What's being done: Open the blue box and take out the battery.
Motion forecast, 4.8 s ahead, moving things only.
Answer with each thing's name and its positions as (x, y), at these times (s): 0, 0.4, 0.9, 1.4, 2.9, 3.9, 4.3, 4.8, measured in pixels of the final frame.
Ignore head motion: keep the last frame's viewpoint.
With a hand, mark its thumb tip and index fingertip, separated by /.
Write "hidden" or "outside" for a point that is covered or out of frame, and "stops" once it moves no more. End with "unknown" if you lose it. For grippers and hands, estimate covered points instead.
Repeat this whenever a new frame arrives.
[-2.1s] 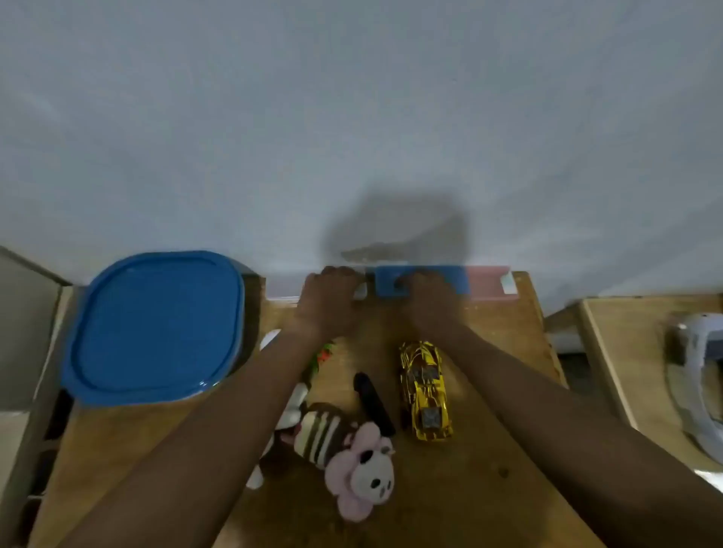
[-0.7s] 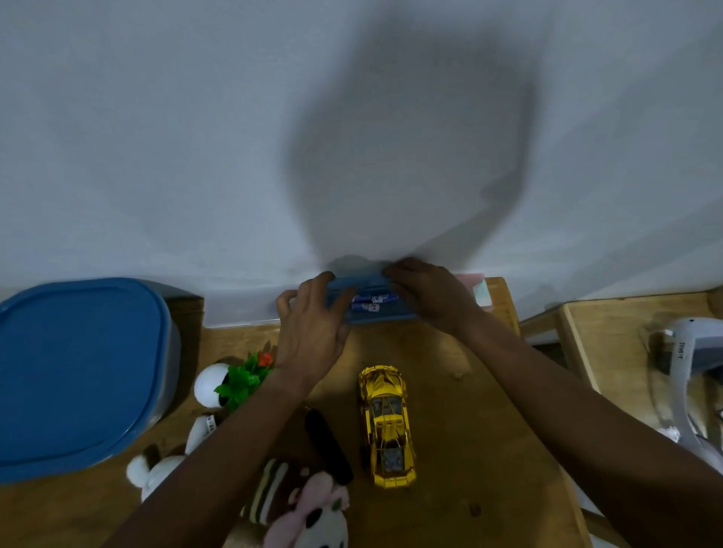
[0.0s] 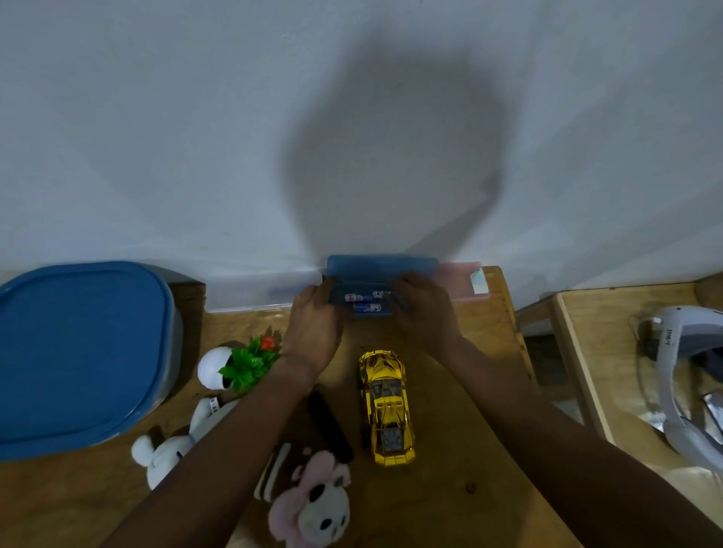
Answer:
clear plastic box: (262, 290) (262, 290) (262, 290) (262, 290) (262, 290) (262, 290) (262, 290) (246, 291)
bunch of blue-white batteries: (367, 302) (361, 297) (355, 296) (351, 301) (387, 332) (390, 313) stops
left hand: (337, 322)/(348, 315) (341, 318)/(343, 316) (342, 309)/(341, 309) (345, 307)/(344, 302) (348, 314)/(345, 258) (334, 305)/(343, 296) (321, 305)/(316, 276) (245, 320)/(214, 285)
right hand: (390, 296)/(390, 291) (370, 303)/(368, 286) (370, 300)/(364, 283) (356, 303)/(364, 293) (395, 338)/(387, 315) (410, 308)/(407, 292) (380, 300)/(377, 285) (279, 316)/(277, 304)

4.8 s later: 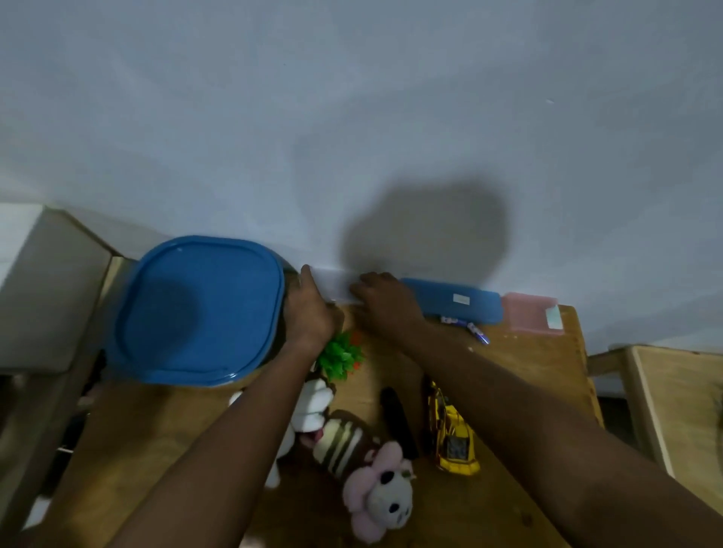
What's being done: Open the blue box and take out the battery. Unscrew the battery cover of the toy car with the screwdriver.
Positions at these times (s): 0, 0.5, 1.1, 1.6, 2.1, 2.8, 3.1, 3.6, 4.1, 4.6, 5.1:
clear plastic box: (339, 286) (341, 292) (354, 294) (346, 292) (348, 289) (359, 296) stops
gold toy car: (452, 428) (452, 428) (452, 428) (452, 428) (452, 428) (459, 415) (459, 420) (494, 447) (531, 452) (528, 456) (515, 449)
black-handled screwdriver: hidden hidden (363, 304) (363, 304) (364, 302) (524, 434) (556, 481) (646, 526) (695, 529) (697, 544) (673, 528)
black battery cover: hidden hidden hidden hidden hidden hidden hidden (522, 467) (563, 477) (562, 485) (546, 474)
left hand: (336, 311)/(316, 276) (324, 310)/(312, 291) (332, 319)/(324, 323) (335, 319)/(321, 317) (334, 314)/(321, 313) (493, 421)/(458, 373) (498, 446)/(451, 372) (536, 462)/(521, 437) (588, 495)/(558, 446) (570, 494)/(555, 460) (576, 491)/(530, 438)
right hand: (364, 313)/(364, 303) (378, 325)/(378, 311) (381, 280)/(390, 283) (373, 297)/(363, 270) (378, 304)/(373, 300) (520, 429)/(521, 442) (547, 472)/(538, 472) (619, 496)/(626, 534) (661, 503)/(662, 529) (661, 516)/(654, 525) (639, 501)/(651, 516)

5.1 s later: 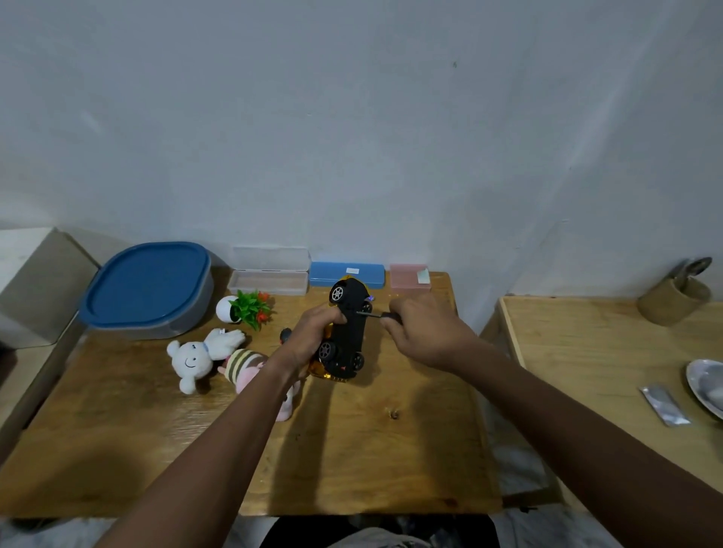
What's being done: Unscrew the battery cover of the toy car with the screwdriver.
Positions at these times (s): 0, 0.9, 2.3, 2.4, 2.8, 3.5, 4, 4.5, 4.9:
gold toy car: (345, 328) (324, 323) (324, 324) (324, 324) (327, 327) (327, 327) (325, 320) (322, 325) (323, 330)
black-handled screwdriver: (386, 315) (351, 303) (354, 299) (353, 301) (356, 301) (357, 298) (352, 277) (337, 297) (334, 299)
black battery cover: (350, 328) (327, 323) (328, 324) (327, 324) (330, 327) (330, 324) (327, 317) (324, 322) (325, 328)
left hand: (349, 318)/(353, 318) (322, 309)/(335, 314) (323, 311)/(338, 313) (323, 312)/(338, 314) (324, 313)/(338, 316) (320, 312)/(339, 315) (317, 306)/(343, 308) (317, 310)/(339, 313) (319, 315)/(337, 319)
right hand: (382, 315)/(397, 328) (348, 296)/(375, 315) (347, 302)/(363, 304) (350, 291)/(373, 312) (349, 296)/(372, 309) (349, 300)/(359, 300) (345, 280)/(353, 287) (336, 305)/(336, 305) (337, 308)/(337, 311)

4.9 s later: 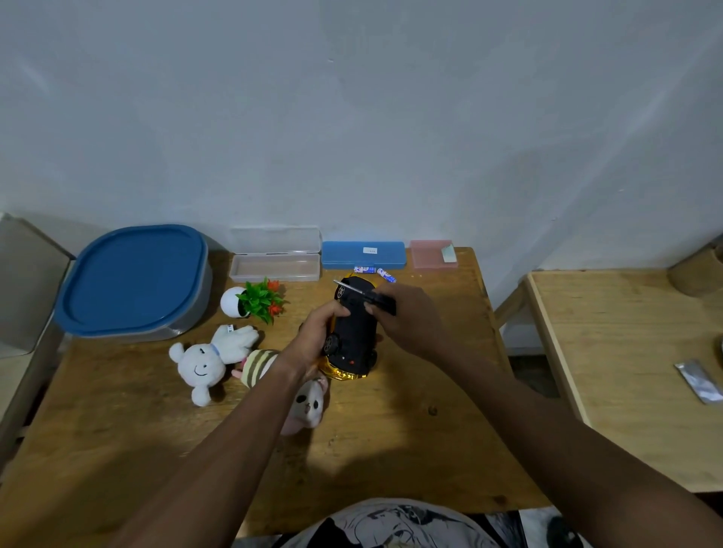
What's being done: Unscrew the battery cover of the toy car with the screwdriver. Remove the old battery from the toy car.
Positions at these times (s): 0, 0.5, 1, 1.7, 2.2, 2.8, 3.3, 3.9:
gold toy car: (351, 327) (354, 322) (347, 323) (344, 331) (349, 334) (350, 326) (322, 311) (325, 317)
black-handled screwdriver: (371, 296) (375, 292) (388, 291) (411, 337) (410, 346) (411, 349) stops
black battery cover: (356, 327) (359, 322) (353, 321) (349, 329) (354, 333) (356, 318) (374, 292) (362, 336)
left hand: (351, 313)/(366, 313) (353, 307)/(368, 305) (349, 308)/(361, 310) (340, 317)/(359, 318) (340, 319)/(363, 321) (336, 309)/(360, 312) (315, 298)/(337, 296) (315, 304)/(339, 305)
right hand: (370, 304)/(369, 306) (370, 299)/(372, 302) (382, 301)/(388, 314) (405, 341)/(410, 349) (404, 343)/(414, 334) (347, 331)/(350, 299) (383, 286)/(384, 279) (364, 324)/(366, 321)

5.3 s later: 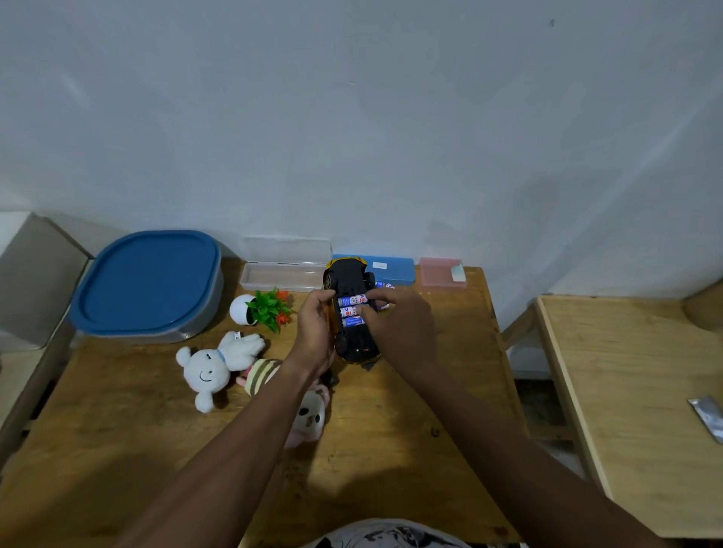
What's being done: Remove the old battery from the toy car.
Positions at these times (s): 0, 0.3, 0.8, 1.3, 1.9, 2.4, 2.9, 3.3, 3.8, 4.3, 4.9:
gold toy car: (352, 310) (354, 311) (349, 309) (354, 320) (357, 326) (354, 310) (350, 300) (352, 300) (349, 297) (352, 295) (354, 298)
blue-white battery: (352, 301) (356, 301) (350, 301) (395, 298) (399, 292) (402, 287) hidden hidden hidden hidden hidden
blue-white battery: (354, 311) (358, 313) (353, 311) (357, 315) (358, 319) (373, 291) hidden hidden hidden hidden hidden
blue-white battery: (355, 321) (359, 323) (354, 320) (354, 324) (359, 329) (354, 314) (355, 309) stops
left hand: (332, 294)/(363, 291) (341, 298)/(361, 287) (338, 292)/(349, 285) (343, 291)/(366, 299) (351, 292)/(373, 299) (337, 281)/(361, 287) (335, 278)/(347, 273) (343, 282)/(345, 263) (334, 280)/(340, 267) (338, 276)/(344, 261) (342, 278)/(346, 260)
right hand: (362, 304)/(366, 294) (357, 303)/(363, 297) (358, 294)/(361, 303) (379, 300)/(371, 301) (363, 316)/(346, 308) (377, 278)/(380, 275) (375, 294)/(369, 309) (369, 298)/(364, 313) (367, 298)/(365, 312) stops

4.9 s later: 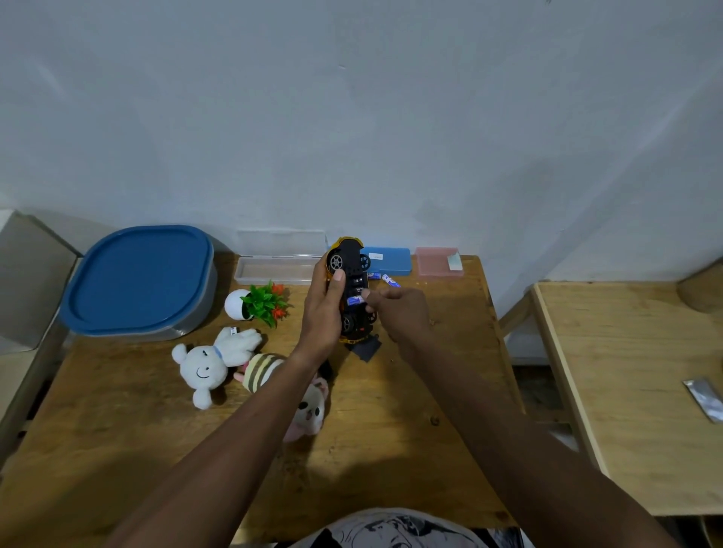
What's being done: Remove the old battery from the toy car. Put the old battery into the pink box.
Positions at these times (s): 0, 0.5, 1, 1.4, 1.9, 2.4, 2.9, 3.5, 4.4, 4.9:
gold toy car: (351, 290) (349, 299) (369, 361) (370, 368) (376, 374) stops
blue-white battery: hidden hidden (421, 336) (426, 341) hidden hidden hidden (437, 267) (445, 254) (445, 254)
blue-white battery: hidden hidden (419, 342) (428, 347) hidden hidden hidden hidden (440, 259) (440, 259)
blue-white battery: (357, 299) (368, 295) (420, 349) (430, 353) hidden hidden hidden hidden (457, 262) (457, 262)
left hand: (338, 270)/(342, 252) (331, 276)/(334, 267) (368, 334)/(358, 330) (360, 352)/(339, 316) (431, 280)/(425, 262) (431, 277)/(427, 246) (438, 288)/(423, 238) (437, 286)/(424, 244) (431, 279)/(428, 270) (402, 287)/(393, 275)
right hand: (367, 288)/(368, 304) (372, 290)/(374, 297) (406, 322)/(399, 318) (415, 328)/(407, 321) (449, 269)/(446, 261) (446, 279)/(450, 279) (455, 247)/(469, 242) (432, 272)/(426, 260) (454, 284)/(449, 272) (444, 298)/(443, 272)

